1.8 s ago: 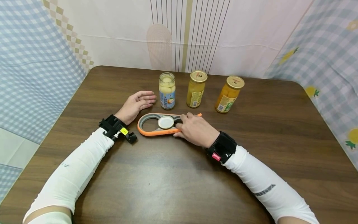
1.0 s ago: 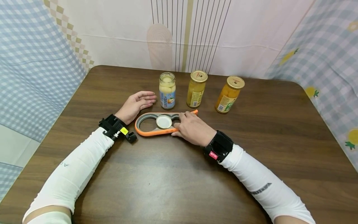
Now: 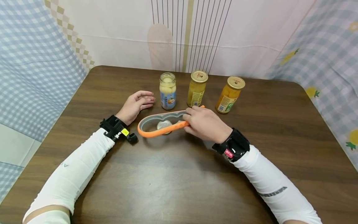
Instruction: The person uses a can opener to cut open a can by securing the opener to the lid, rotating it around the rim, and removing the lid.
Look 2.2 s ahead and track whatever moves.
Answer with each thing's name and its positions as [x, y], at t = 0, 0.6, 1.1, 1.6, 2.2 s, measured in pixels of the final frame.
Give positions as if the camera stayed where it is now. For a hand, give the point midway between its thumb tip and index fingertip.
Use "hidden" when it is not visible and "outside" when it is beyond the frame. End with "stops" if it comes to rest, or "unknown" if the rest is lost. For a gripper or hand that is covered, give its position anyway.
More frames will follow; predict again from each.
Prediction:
orange and gray jar opener: [167, 123] [178, 116] [192, 110] [200, 102] [201, 101]
left hand: [153, 96] [149, 93] [158, 97] [179, 105] [189, 102]
right hand: [187, 124] [203, 116] [215, 107] [217, 100] [221, 108]

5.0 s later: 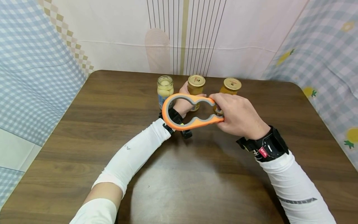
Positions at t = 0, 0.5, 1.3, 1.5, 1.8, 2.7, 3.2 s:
glass jar of yellow fruit with yellow label: [195, 95] [195, 99] [197, 103] [197, 104] [197, 105] [198, 114] hidden
gold jar lid with white underside: [196, 80] [197, 84] [199, 90] [199, 90] [198, 91] [200, 101] hidden
left hand: [205, 88] [205, 93] [208, 103] [207, 105] [207, 106] [204, 97] unknown

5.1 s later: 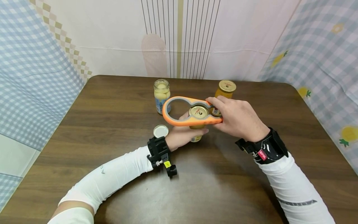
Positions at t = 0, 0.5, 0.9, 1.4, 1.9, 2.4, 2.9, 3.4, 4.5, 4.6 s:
right hand: [211, 111] [211, 113] [213, 116] [213, 119] [212, 117] stops

